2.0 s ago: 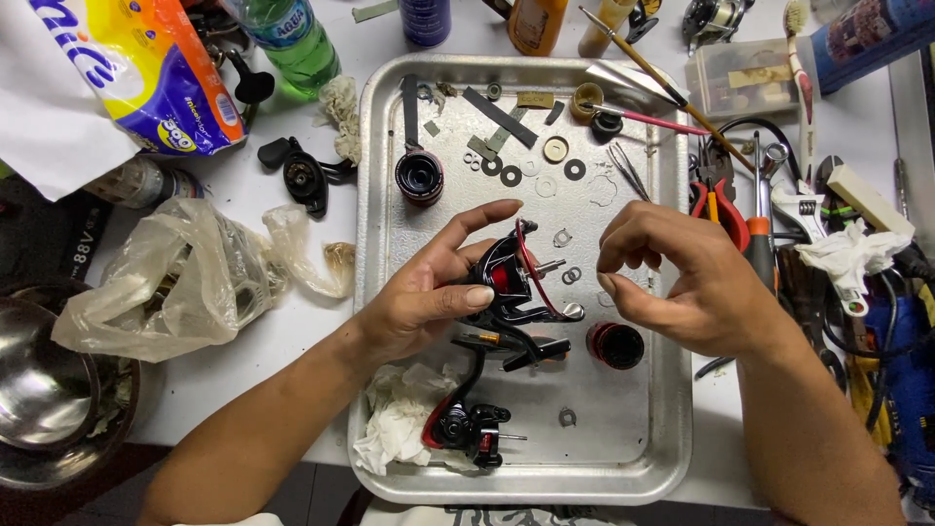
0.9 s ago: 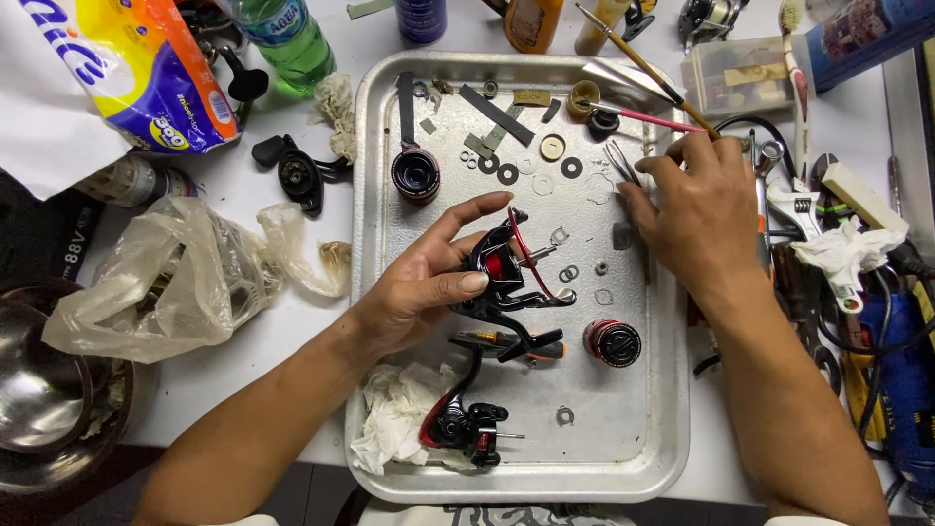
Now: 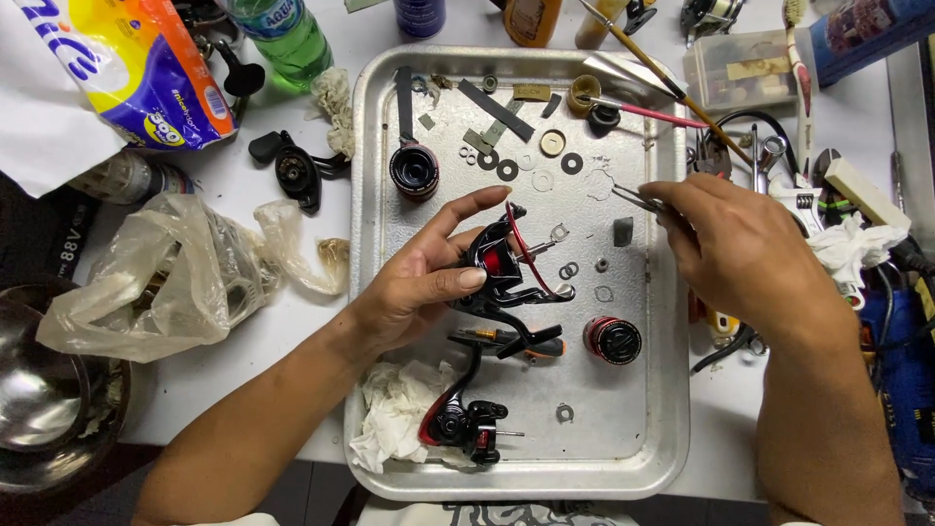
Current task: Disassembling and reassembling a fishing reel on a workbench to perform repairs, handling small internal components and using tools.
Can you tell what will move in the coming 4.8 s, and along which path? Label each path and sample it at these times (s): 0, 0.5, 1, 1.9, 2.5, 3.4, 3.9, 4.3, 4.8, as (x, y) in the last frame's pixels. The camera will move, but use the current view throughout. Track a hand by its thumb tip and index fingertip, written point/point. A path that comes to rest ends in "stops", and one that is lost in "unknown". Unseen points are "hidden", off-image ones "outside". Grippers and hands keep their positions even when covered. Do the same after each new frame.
black spinning reel with red bail: (497, 269) (498, 270) (497, 270) (497, 272) (498, 272) (498, 281) (502, 285) stops
metal tweezers: (640, 202) (637, 223) (608, 239) (600, 242) (597, 241) (578, 264) (576, 267) stops
left hand: (479, 283)/(504, 189) (478, 280)/(504, 190) (477, 280)/(504, 190) (478, 281)/(503, 190) (478, 281)/(507, 191) (475, 287)/(512, 198) (479, 288)/(515, 204) stops
right hand: (662, 229)/(650, 186) (640, 243)/(624, 207) (614, 249)/(613, 225) (610, 252)/(608, 233) (614, 242)/(615, 242) (575, 278)/(556, 255) stops

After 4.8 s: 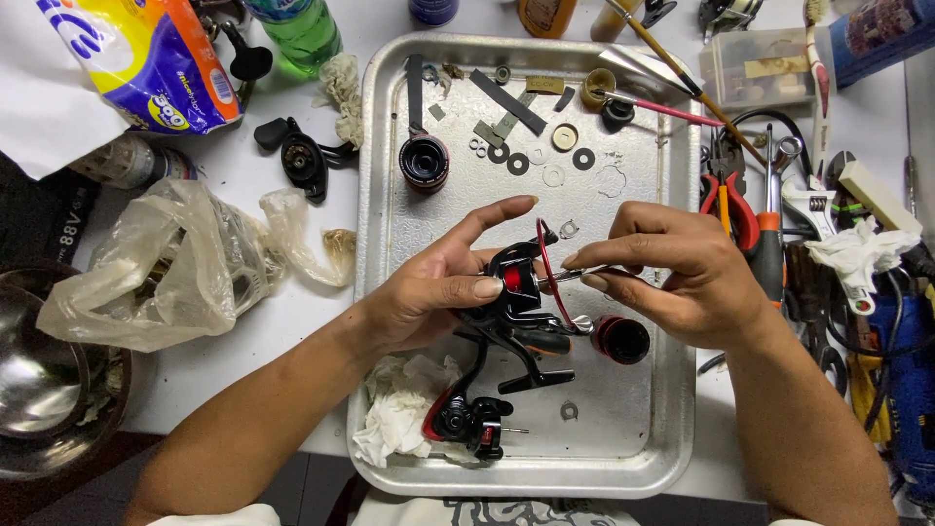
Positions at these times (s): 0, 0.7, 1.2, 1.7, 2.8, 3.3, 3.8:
left hand: (494, 289)/(532, 202) (500, 296)/(533, 203) (499, 294)/(532, 206) (496, 295)/(532, 206) (508, 307)/(527, 198) (514, 328)/(522, 198) (510, 324)/(525, 194)
right hand: (591, 280)/(572, 258) (590, 281)/(572, 265) (598, 274)/(585, 245) (565, 291)/(555, 272) (566, 288)/(569, 280) (573, 293)/(569, 284) (569, 297)/(567, 286)

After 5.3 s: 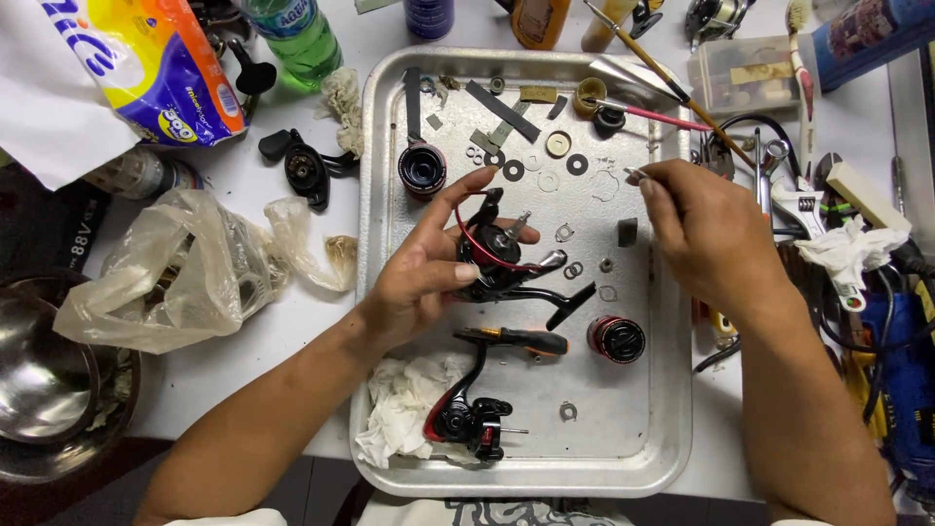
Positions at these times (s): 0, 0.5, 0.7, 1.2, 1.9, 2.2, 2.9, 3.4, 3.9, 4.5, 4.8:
black spinning reel with red bail: (494, 256) (486, 256) (484, 262) (479, 254) (478, 233) (476, 248) (464, 238) (493, 275) (495, 277) (506, 286) (505, 281)
metal tweezers: (638, 175) (616, 205) (617, 205) (609, 218) stops
tabbed metal washer: (564, 232) (564, 232) (564, 232) (564, 232) (564, 232) (564, 232) (564, 232) (562, 235) (562, 233) (588, 262) (553, 289)
left hand: (473, 274)/(486, 174) (462, 274)/(488, 171) (460, 269)/(488, 172) (457, 272)/(471, 164) (503, 317)/(475, 174) (507, 287)/(499, 202) (482, 258)/(491, 200) (499, 306)/(517, 249) (501, 312)/(518, 258) (519, 320)/(534, 258) (525, 309)/(524, 242)
right hand: (648, 188)/(644, 184) (610, 216)/(632, 203) (611, 217)/(634, 202) (572, 316)/(554, 280) (553, 294)/(561, 271) (555, 293)/(556, 272) (588, 230)/(582, 208) (570, 238)/(572, 226) (568, 238)/(574, 224) (585, 275)/(607, 242) (549, 296)/(572, 269)

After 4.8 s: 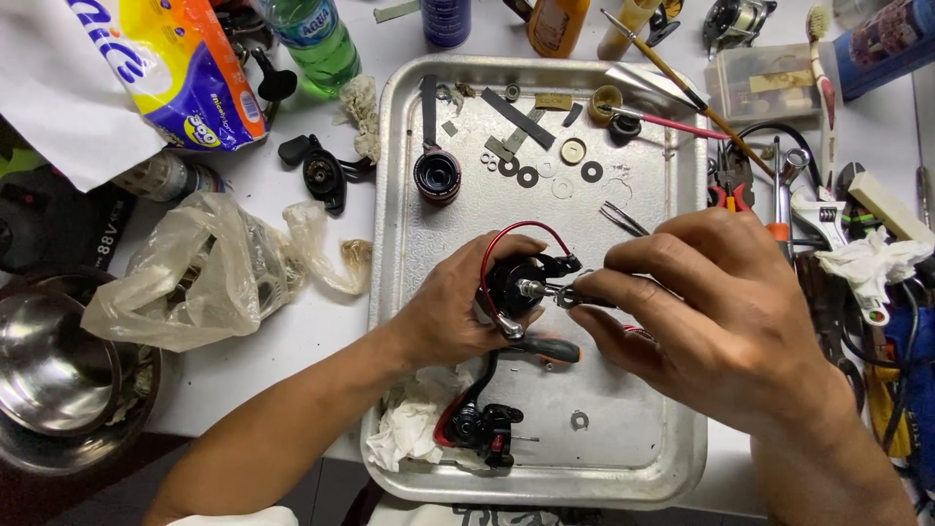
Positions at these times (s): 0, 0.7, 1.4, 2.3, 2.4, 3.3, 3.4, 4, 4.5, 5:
black spinning reel with red bail: (519, 288) (517, 285) (518, 282) (505, 268) (507, 270) (512, 286) (512, 287) (508, 275) (506, 268) (492, 253)
tabbed metal washer: (567, 297) (543, 288) (548, 287) (592, 233) stops
left hand: (537, 315)/(538, 249) (534, 308)/(535, 241) (534, 306)/(534, 237) (526, 296)/(522, 246) (528, 299)/(523, 250) (535, 314)/(529, 266) (538, 317)/(532, 267) (527, 302)/(525, 254) (528, 289)/(518, 263) (512, 267)/(512, 235)
right hand: (563, 303)/(586, 276) (542, 295)/(561, 274) (545, 284)/(567, 273) (595, 228)/(616, 200) (593, 236)/(594, 209) (552, 291)/(552, 256) (555, 283)/(557, 260) (665, 218)/(678, 210) (644, 220)/(663, 206) (728, 181)/(748, 166)

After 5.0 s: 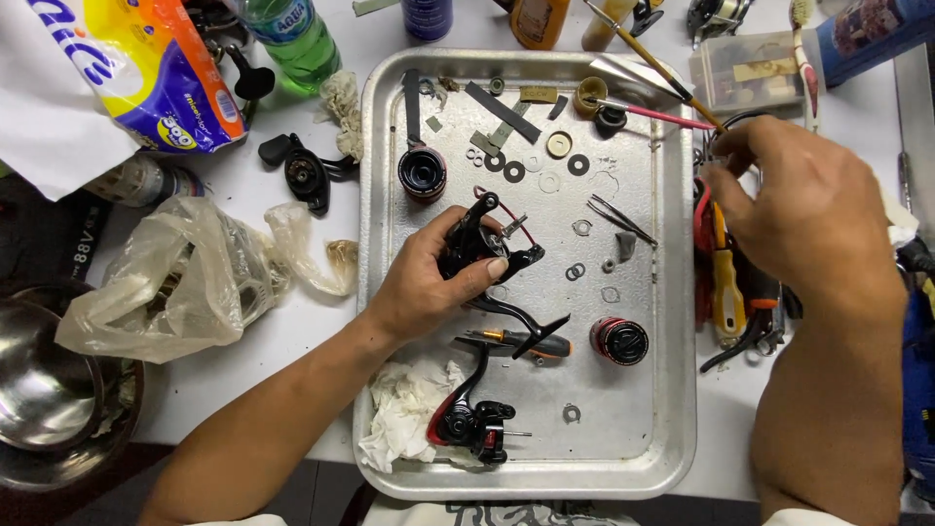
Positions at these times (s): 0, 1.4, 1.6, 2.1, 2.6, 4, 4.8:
black spinning reel with red bail: (479, 251) (466, 246) (460, 240) (465, 250) (484, 260) (485, 270) (490, 285)
small black and orange screwdriver: (530, 343) (508, 343) (508, 340) (681, 245) (587, 261) (665, 239) (592, 260)
left hand: (500, 266)/(499, 232) (479, 249)/(489, 220) (468, 246)/(479, 211) (485, 272)/(489, 209) (515, 283)/(506, 232) (504, 271)/(513, 243) (487, 263)/(508, 229)
right hand: (713, 173)/(733, 157) (541, 353)/(556, 338) (532, 354)/(547, 343) (657, 263)/(672, 230) (573, 271)/(583, 240) (625, 268)/(639, 219) (533, 267)/(531, 255)

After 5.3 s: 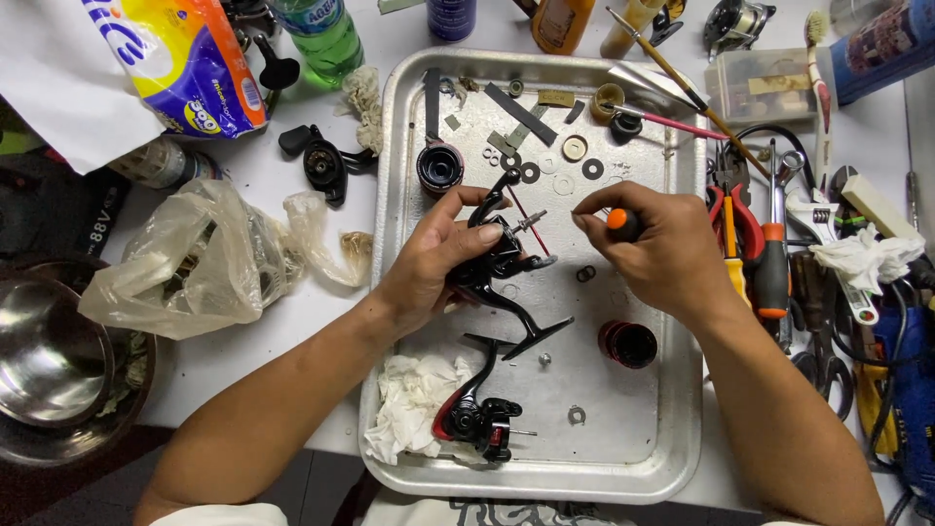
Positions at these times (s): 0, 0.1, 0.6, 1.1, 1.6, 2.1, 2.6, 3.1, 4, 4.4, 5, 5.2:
black spinning reel with red bail: (489, 259) (484, 253) (497, 264) (501, 271) (471, 232) (460, 209) (456, 208) (460, 214) (468, 220) (485, 232) (501, 312) (498, 324)
small black and orange screwdriver: (621, 224) (598, 233) (618, 241) (621, 248) (580, 244) (624, 247) (524, 380) (520, 395) stops
thin metal retaining ring: (623, 299) (623, 299) (623, 299) (623, 299) (623, 299) (623, 299) (623, 299) (623, 299) (623, 299) (633, 296) (552, 338) (520, 338)
small metal shaft collar: (527, 222) (521, 215) (537, 241) (567, 249) (553, 238) (550, 240) (547, 242) stops
left hand: (497, 228)/(510, 200) (492, 222)/(505, 194) (510, 250)/(513, 204) (516, 272)/(518, 212) (462, 213)/(467, 193) (447, 203)/(454, 167) (448, 210)/(452, 164) (453, 225)/(462, 176) (489, 254)/(472, 180) (503, 272)/(496, 196) (489, 345)/(528, 285) (489, 355)/(523, 306)
right hand: (581, 221)/(579, 208) (566, 227)/(565, 215) (573, 248)/(561, 222) (575, 250)/(564, 239) (582, 260)/(565, 229) (596, 283)/(599, 223) (524, 395)/(532, 371) (559, 368)/(581, 357) (633, 314)/(641, 289) (634, 314)/(646, 300) (571, 333)/(560, 319) (541, 329)/(536, 327)

